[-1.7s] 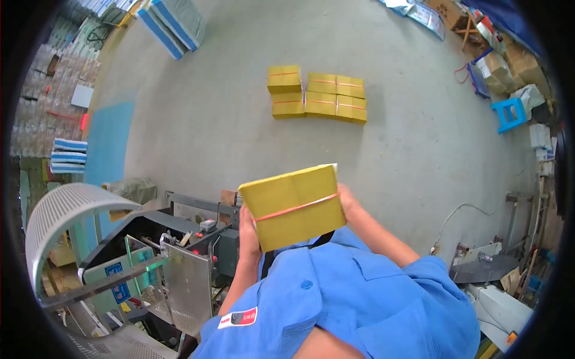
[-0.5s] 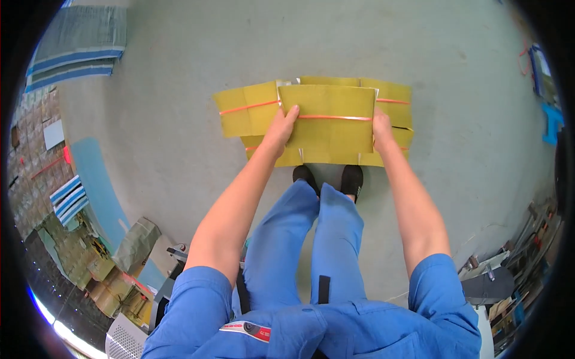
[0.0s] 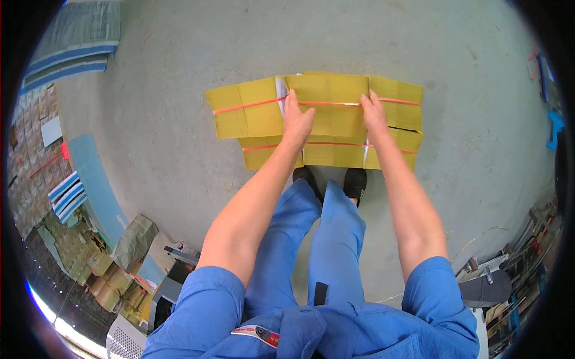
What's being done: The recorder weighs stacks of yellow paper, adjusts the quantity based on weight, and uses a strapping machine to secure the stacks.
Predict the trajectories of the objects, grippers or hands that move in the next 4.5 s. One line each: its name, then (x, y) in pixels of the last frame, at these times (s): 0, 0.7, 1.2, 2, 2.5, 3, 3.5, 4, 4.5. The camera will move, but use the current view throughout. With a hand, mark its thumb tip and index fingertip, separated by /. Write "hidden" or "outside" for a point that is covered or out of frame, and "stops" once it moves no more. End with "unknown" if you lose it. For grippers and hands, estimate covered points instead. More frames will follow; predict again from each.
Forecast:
left hand: (312, 109)/(290, 90) (295, 196)/(281, 173) (301, 309)/(308, 301) (383, 341)/(385, 336) outside/(329, 357) outside outside outside outside
right hand: (363, 95)/(367, 89) (347, 177)/(349, 164) (368, 246)/(357, 242) (302, 320)/(304, 314) (281, 340)/(282, 336) outside/(287, 358) outside outside outside

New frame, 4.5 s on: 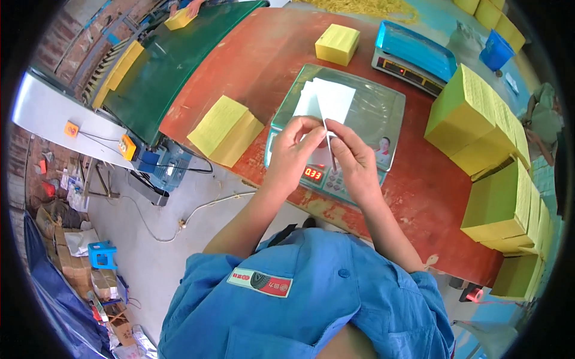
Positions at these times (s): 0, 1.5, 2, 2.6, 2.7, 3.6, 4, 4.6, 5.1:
white paper sheet: (323, 124) (309, 117) (320, 116) (332, 127) (345, 124) (332, 114) (356, 146) (509, 214) (525, 194)
white paper sheet: (325, 126) (321, 123) (328, 121) (332, 129) (349, 129) (354, 120) (365, 136) (444, 231) (442, 238)
left hand: (323, 131)/(323, 131) (319, 136)/(320, 136) (324, 138)/(325, 137) (308, 138)/(312, 140) (330, 141)/(332, 137) (336, 138)/(336, 139) (338, 141)/(332, 149) (479, 189)/(480, 174) (511, 163)/(509, 166)
right hand: (335, 141)/(330, 124) (326, 150)/(328, 134) (332, 150)/(332, 137) (339, 148)/(338, 138) (346, 152)/(347, 143) (345, 144)/(349, 136) (360, 159)/(363, 156) (452, 241)/(455, 236) (449, 245)/(451, 240)

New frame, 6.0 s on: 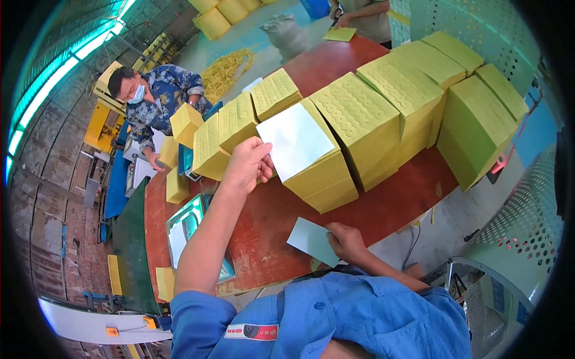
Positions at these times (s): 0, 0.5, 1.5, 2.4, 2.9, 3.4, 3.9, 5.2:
yellow paper stack: (315, 163) (315, 163) (315, 163) (315, 163) (317, 163) (317, 158) (315, 213) (300, 238)
white paper sheet: (295, 141) (289, 128) (296, 133) (310, 141) (314, 138) (313, 135) (317, 199) hidden
white paper sheet: (314, 241) (314, 241) (312, 239) (316, 239) (340, 217) (338, 211) (326, 265) (360, 231)
left hand: (271, 143)/(267, 152) (261, 131)/(261, 138) (268, 138)/(261, 147) (307, 129)/(323, 117) (305, 123)/(301, 115) (303, 125)/(300, 119) (312, 191)/(315, 171) (250, 247)/(258, 235)
right hand: (329, 236)/(328, 230) (330, 235)/(328, 229) (329, 236)/(327, 230) (334, 235)/(333, 229) (361, 212)/(359, 209) (358, 206)/(358, 202) (344, 263)/(343, 261) (362, 233)/(357, 228)

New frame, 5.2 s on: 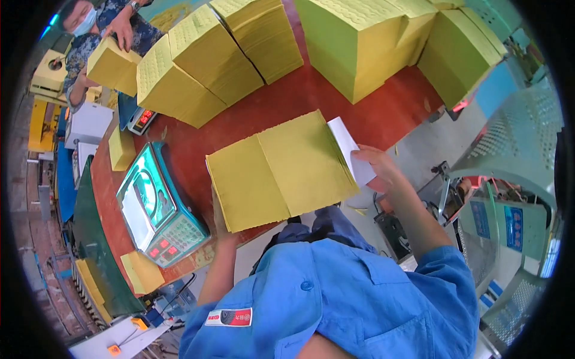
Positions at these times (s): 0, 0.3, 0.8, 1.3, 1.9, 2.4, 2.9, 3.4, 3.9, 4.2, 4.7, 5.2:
yellow paper stack: (279, 171) (278, 173) (278, 171) (270, 178) (270, 180) (269, 179) (268, 179) (268, 178) (269, 178) (266, 178) (266, 181) (263, 165)
white paper sheet: (350, 152) (345, 154) (334, 133) (333, 126) (332, 117) (327, 113) (329, 115) (333, 121) (340, 133) (336, 128) (328, 120) (321, 113)
left hand: (219, 197)/(225, 180) (209, 198)/(224, 183) (216, 193)/(229, 179) (218, 178)/(226, 166) (213, 172)/(217, 156) (208, 175)/(215, 158) (211, 187)/(220, 173) (211, 189)/(223, 179) (216, 191)/(224, 180) (217, 193)/(224, 181) (222, 186)/(236, 169) (214, 183)/(232, 170)
right hand: (354, 152)/(345, 150) (345, 154)/(340, 133) (334, 154)/(329, 145) (348, 132)/(337, 131) (343, 134)/(331, 126) (335, 123)/(330, 123) (333, 118)/(336, 126) (337, 126)/(337, 133) (338, 124)/(343, 128) (334, 125)/(336, 133) (349, 135)/(339, 129) (324, 126)/(314, 123)

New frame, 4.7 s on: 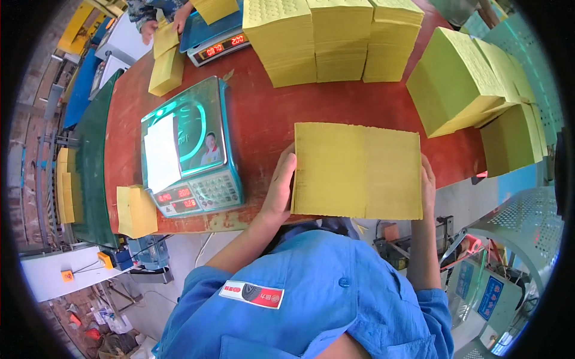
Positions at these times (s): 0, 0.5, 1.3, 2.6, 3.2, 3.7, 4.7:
yellow paper stack: (358, 171) (348, 159) (336, 164) (403, 334) (437, 325) stops
left hand: (291, 157)/(306, 145) (279, 150)/(300, 145) (275, 138)/(291, 138) (419, 312)/(415, 311) (451, 308)/(446, 303) (447, 319)/(448, 307) (448, 320)/(444, 309)
right hand: (417, 161)/(409, 152) (403, 144)/(392, 137) (388, 166)/(380, 160) (404, 350)/(408, 341) (434, 345)/(437, 334) stops

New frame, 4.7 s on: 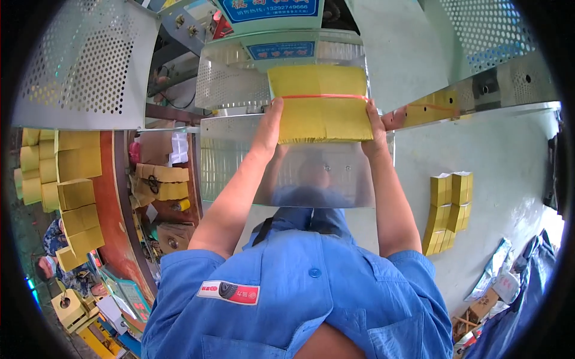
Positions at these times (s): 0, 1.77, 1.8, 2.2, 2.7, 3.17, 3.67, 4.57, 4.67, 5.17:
yellow paper stack: (321, 103) (271, 160) (271, 162) (263, 161) (255, 159) (247, 143) (255, 155) (432, 287) (438, 286) (452, 267)
white paper sheet: hidden hidden hidden hidden hidden hidden hidden (444, 264) (451, 263) (461, 249)
left hand: (279, 98)/(288, 96) (237, 183)/(239, 183) (237, 185)/(239, 184) (222, 178)/(222, 180) (202, 165)/(223, 157) (193, 176)/(209, 156) (241, 159)/(238, 143) (437, 290)/(451, 263) (445, 287)/(456, 264) (463, 264)/(464, 255)
right hand: (371, 101)/(357, 98) (311, 139)/(307, 136) (307, 145)/(308, 140) (312, 137)/(307, 132) (297, 124)/(295, 124) (306, 123)/(296, 108) (297, 132)/(292, 117) (427, 297)/(427, 287) (429, 298)/(430, 289) (443, 278)/(441, 273)

